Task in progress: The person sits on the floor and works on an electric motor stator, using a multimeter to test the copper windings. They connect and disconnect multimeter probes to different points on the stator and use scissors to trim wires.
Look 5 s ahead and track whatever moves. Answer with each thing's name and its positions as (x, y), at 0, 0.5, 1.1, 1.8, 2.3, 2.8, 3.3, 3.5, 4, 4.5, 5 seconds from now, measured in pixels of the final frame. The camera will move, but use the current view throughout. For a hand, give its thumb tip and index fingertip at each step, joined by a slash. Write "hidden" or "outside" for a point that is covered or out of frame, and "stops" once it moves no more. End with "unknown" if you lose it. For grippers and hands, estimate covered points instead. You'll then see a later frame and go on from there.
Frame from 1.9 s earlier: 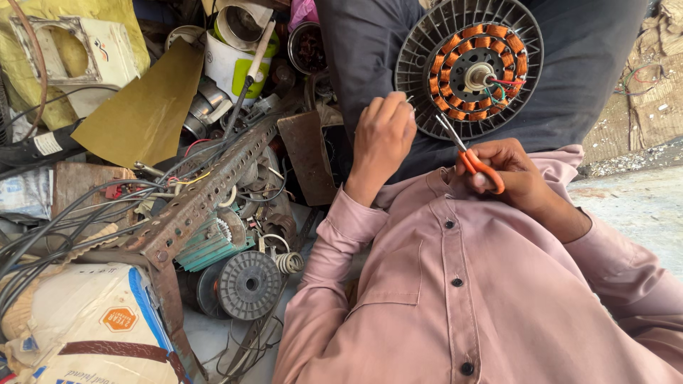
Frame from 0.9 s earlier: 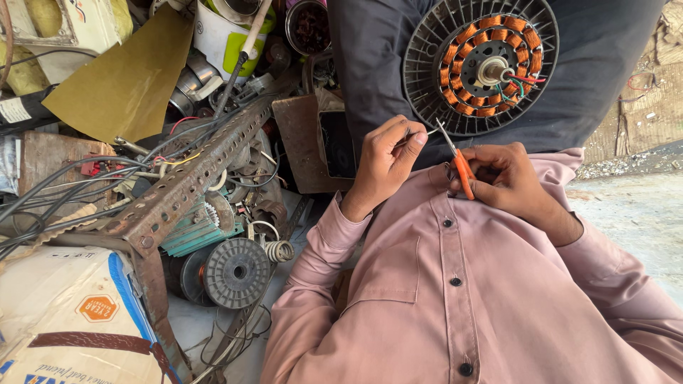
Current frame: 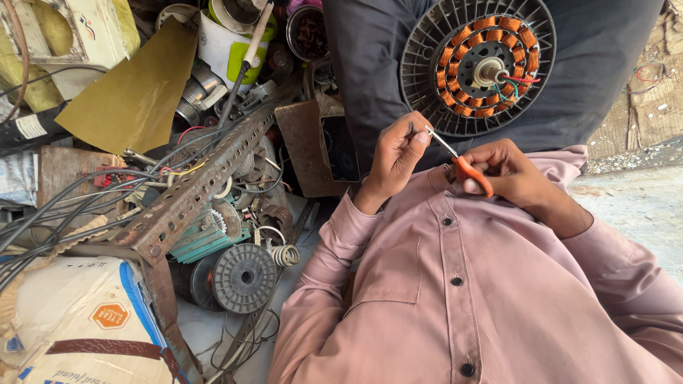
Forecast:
orange-handled scissors: (461, 163) (468, 161) (477, 156) (455, 159) (450, 164) (460, 163) (474, 152) (474, 147) (454, 163) stops
short thin wire piece: hidden hidden hidden (422, 133) (423, 134) (416, 132) (422, 124) (423, 94) hidden hidden hidden
left hand: (425, 134)/(424, 145) (427, 137)/(424, 146) (417, 121)/(411, 128) (424, 133)/(424, 135) (426, 134)/(425, 134) (423, 140)/(419, 148) (423, 130)/(419, 134) (422, 113)/(418, 107) (417, 126)/(415, 126) (420, 131)/(422, 132) (423, 136)/(423, 138)
right hand: (465, 189)/(457, 182) (483, 184)/(466, 184) (496, 176)/(467, 174) (458, 181)/(447, 164) (454, 184)/(444, 165) (465, 187)/(464, 186) (491, 176)/(470, 172) (496, 166)/(467, 167) (457, 187)/(454, 171) (452, 176)/(448, 162) (456, 184)/(447, 171)

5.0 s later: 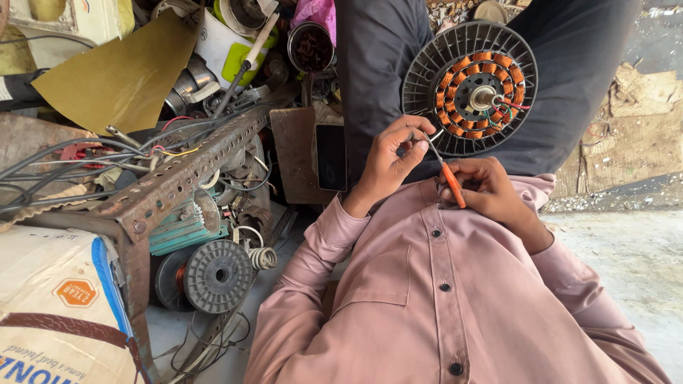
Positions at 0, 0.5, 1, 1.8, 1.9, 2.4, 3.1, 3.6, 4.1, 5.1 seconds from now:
orange-handled scissors: (447, 171) (455, 172) (472, 162) (471, 167) (470, 173) (561, 119) (540, 144) (538, 124) stops
short thin wire piece: (425, 140) (424, 142) (422, 119) hidden hidden hidden hidden (495, 164) (505, 162) (507, 131)
left hand: (426, 143)/(425, 146) (428, 144)/(422, 151) (423, 126)/(419, 125) outside unknown
right hand: (447, 194)/(439, 181) (457, 194)/(460, 194) (489, 181)/(466, 181) (481, 196)/(460, 183) (470, 204)/(458, 183) (559, 134)/(575, 125) (537, 169)/(557, 161) (495, 169)/(492, 157) (512, 165)/(513, 163) (520, 129)/(524, 126)

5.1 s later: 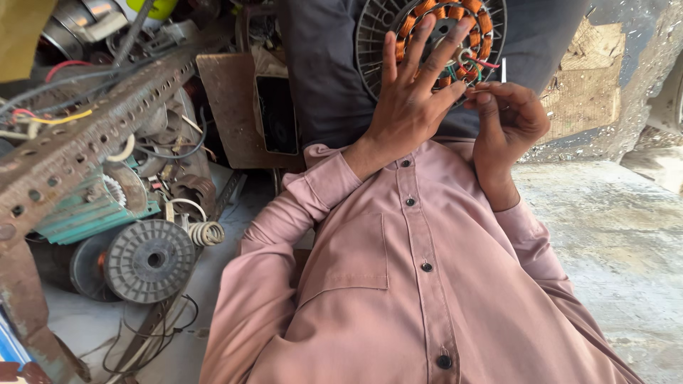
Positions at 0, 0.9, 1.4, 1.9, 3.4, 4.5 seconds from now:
short thin wire piece: (471, 93) (464, 93) (458, 92) (453, 90) (443, 92) (454, 95)
left hand: (460, 91)/(459, 90) (458, 91)/(457, 90) (448, 93)/(444, 90) (445, 90)/(442, 91) (435, 95)/(437, 87) (383, 69)/(380, 58)
right hand: (485, 90)/(489, 88) (479, 95)/(483, 92) (465, 95)/(472, 96) (455, 94)/(467, 91) (445, 96)/(446, 93) (457, 97)/(460, 97)

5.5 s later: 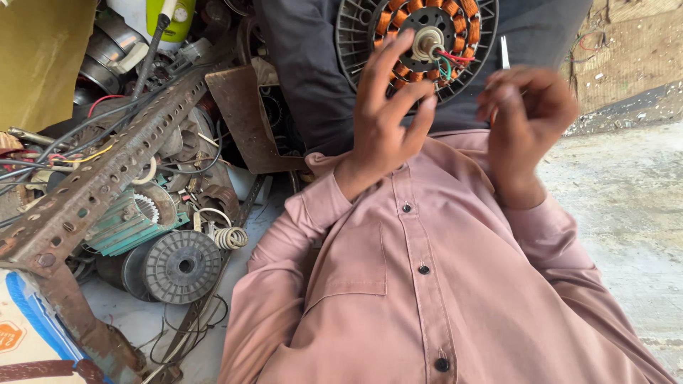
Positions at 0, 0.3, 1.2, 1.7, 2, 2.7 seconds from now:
short thin wire piece: hidden (496, 74) (476, 64) (470, 66) (463, 69) hidden
left hand: (432, 99)/(429, 90) (467, 74)/(462, 62) (464, 71)/(468, 52) (457, 74)/(452, 64) (457, 76)/(454, 58) (336, 85)/(328, 79)
right hand: (498, 87)/(501, 86) (508, 68)/(513, 64) (483, 64)/(488, 60) (476, 64)/(482, 60) (462, 66)/(471, 63) (471, 78)/(490, 70)

